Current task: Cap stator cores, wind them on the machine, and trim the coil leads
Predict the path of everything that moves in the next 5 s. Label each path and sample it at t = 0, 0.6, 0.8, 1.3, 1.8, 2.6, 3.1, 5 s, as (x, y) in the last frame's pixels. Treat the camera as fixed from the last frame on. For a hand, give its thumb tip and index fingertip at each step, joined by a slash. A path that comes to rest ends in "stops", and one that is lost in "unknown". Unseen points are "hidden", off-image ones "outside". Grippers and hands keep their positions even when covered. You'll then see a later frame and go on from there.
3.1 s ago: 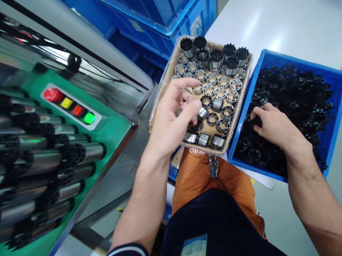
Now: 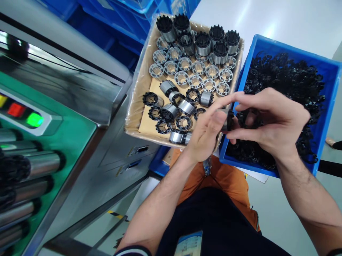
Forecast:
silver stator core: (223, 119) (208, 123) hidden hidden hidden hidden hidden hidden
silver stator core: hidden hidden (214, 108) (218, 116) (215, 115) hidden hidden hidden
black plastic end cap: hidden (234, 114) (235, 114) (226, 116) (225, 116) hidden hidden hidden
left hand: (223, 109)/(238, 107) (231, 120)/(229, 116) (213, 100)/(222, 92) (210, 100)/(226, 100) (225, 110)/(232, 101) (144, 131)/(148, 109) (226, 86)/(226, 85) (214, 107)/(229, 95)
right hand: (222, 137)/(232, 103) (231, 129)/(234, 116) (229, 137)/(239, 120) (222, 135)/(222, 111) (219, 130)/(219, 115) (241, 118)/(241, 110) (245, 124)/(244, 120) (222, 132)/(222, 99)

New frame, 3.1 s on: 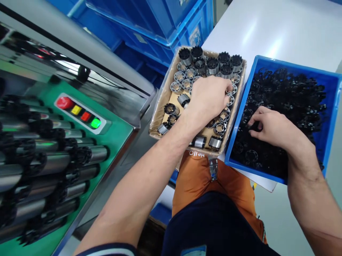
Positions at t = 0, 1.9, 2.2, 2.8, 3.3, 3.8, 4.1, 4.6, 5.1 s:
silver stator core: hidden (219, 120) (220, 121) (224, 124) (215, 131) (220, 136) (222, 135) hidden hidden
silver stator core: hidden (220, 134) (220, 136) (221, 138) (215, 114) (221, 120) (223, 121) (178, 97) hidden
black plastic end cap: hidden (244, 130) (243, 130) (253, 130) (240, 116) (228, 119) (230, 120) (171, 101) hidden
left hand: (231, 97)/(231, 96) (219, 115)/(233, 105) (221, 117)/(233, 108) (215, 116)/(237, 116) (213, 105)/(219, 100) (217, 112)/(228, 113) (221, 112)/(232, 118) (195, 106)/(179, 91) (193, 108)/(182, 102)
right hand: (250, 130)/(248, 127) (226, 135)/(225, 109) (229, 133)/(224, 121) (231, 129)/(230, 115) (238, 119)/(244, 112) (226, 133)/(226, 116) (227, 134)/(227, 119) (242, 147)/(241, 138) (245, 167)/(247, 168)

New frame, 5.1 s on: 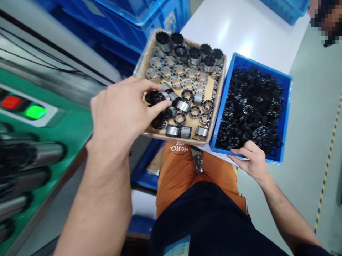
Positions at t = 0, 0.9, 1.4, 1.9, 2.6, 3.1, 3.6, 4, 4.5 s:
silver stator core: hidden (206, 113) (202, 117) (199, 117) (206, 119) (207, 120) (207, 119) (208, 121) hidden
black plastic end cap: hidden hidden hidden hidden (244, 116) (213, 121) (216, 119) (215, 121) hidden
left hand: (177, 98)/(164, 92) (205, 99)/(212, 104) (189, 93)/(218, 111) (182, 91)/(210, 116) (198, 104)/(214, 114) (205, 109)/(220, 105) (205, 113)/(221, 105) (206, 111)/(221, 106) (203, 109)/(206, 116)
right hand: (230, 154)/(231, 155) (244, 133)/(241, 130) (245, 133)/(236, 129) (237, 141)/(238, 139) (241, 120)/(241, 116) (216, 117)/(210, 115) (216, 112)/(216, 115) (217, 115)/(217, 118) unknown

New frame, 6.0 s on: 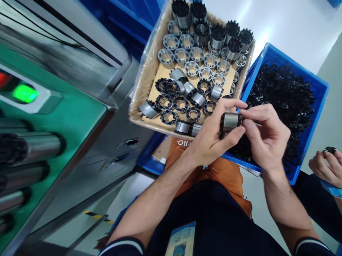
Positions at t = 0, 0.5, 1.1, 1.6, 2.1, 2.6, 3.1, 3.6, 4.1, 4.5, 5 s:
silver stator core: hidden hidden (228, 51) (234, 97) (229, 109) (228, 110) (231, 112) (222, 114) (225, 126) (223, 127) (225, 130)
silver stator core: hidden hidden (219, 71) (221, 118) (223, 127) (226, 126) (225, 128) (224, 119) (223, 110) (224, 108) (227, 113)
black plastic end cap: hidden hidden hidden (261, 124) (246, 110) (237, 110) (239, 112) hidden hidden hidden hidden
black plastic end cap: hidden hidden hidden hidden (256, 97) (255, 96) (254, 102) (261, 98) (241, 110) (234, 108) (236, 114)
left hand: (242, 129)/(245, 107) (224, 103)/(223, 89) (228, 70)/(220, 58) (238, 86)/(232, 98) (229, 97)/(238, 105) (234, 110)/(243, 94) (231, 102)/(246, 92) (224, 98)/(229, 110) (225, 99)/(234, 102) (226, 97)/(237, 93) (229, 102)/(244, 102)
right hand: (247, 118)/(240, 113) (240, 127)/(236, 118) (323, 106)/(287, 119) (258, 128)/(254, 124) (242, 109)/(245, 104) (239, 105)/(235, 101) (241, 105)/(240, 115) (265, 110)/(244, 107) (243, 121)/(243, 116) (229, 124)/(237, 100) (232, 127)/(236, 108)

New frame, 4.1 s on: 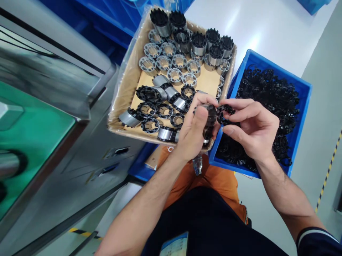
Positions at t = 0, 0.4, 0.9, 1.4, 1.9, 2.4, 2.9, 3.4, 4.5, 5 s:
silver stator core: (208, 115) (209, 114) (211, 119) (212, 67) (208, 71) stops
black plastic end cap: (226, 114) (219, 113) (221, 119) (200, 68) (209, 77) stops
silver stator core: hidden hidden hidden hidden (210, 116) (214, 126) (204, 124) (210, 123) (211, 122) (211, 125)
black plastic end cap: hidden hidden hidden hidden hidden hidden hidden (254, 121) (222, 123) (220, 127)
left hand: (203, 105)/(217, 107) (205, 103)/(219, 99) (208, 108)/(227, 107) (222, 89)/(214, 61) (222, 115)/(215, 93) (220, 121)/(215, 122) (207, 115)/(216, 126) (204, 113)/(220, 124) (205, 112)/(226, 101) (206, 115)/(228, 105)
right hand: (221, 128)/(225, 122) (212, 130)/(218, 105) (214, 133)/(217, 113) (271, 106)/(270, 97) (235, 141)/(225, 126) (227, 138)/(225, 135) (235, 140)/(227, 130) (248, 118)/(246, 113) (215, 139)/(219, 113) (216, 141)/(217, 118)

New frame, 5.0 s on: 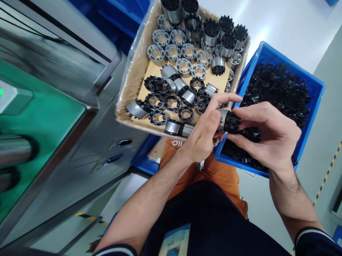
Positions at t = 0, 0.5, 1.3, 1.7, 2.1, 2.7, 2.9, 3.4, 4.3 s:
silver stator core: hidden hidden (227, 121) (229, 124) (227, 83) stops
black plastic end cap: hidden (249, 118) (244, 125) (247, 128) (231, 100) (221, 83) stops
silver stator core: hidden hidden hidden hidden hidden hidden hidden (221, 83) (220, 117)
silver stator core: hidden hidden hidden hidden hidden hidden (198, 66) (225, 105) (218, 134)
left hand: (218, 110)/(240, 100) (221, 109)/(241, 111) (233, 96)/(237, 116) (247, 117)/(248, 117) (235, 91)/(233, 79) (202, 75)/(200, 68) (209, 66)/(200, 57) (231, 100)/(227, 85) (222, 104)/(232, 119)
right hand: (225, 137)/(232, 113) (239, 131)/(238, 107) (235, 135)/(239, 117) (229, 143)/(236, 124) (240, 131)/(239, 123) (235, 134)/(234, 125) (237, 133)/(234, 126) (243, 138)/(240, 138) (245, 137)/(233, 127)

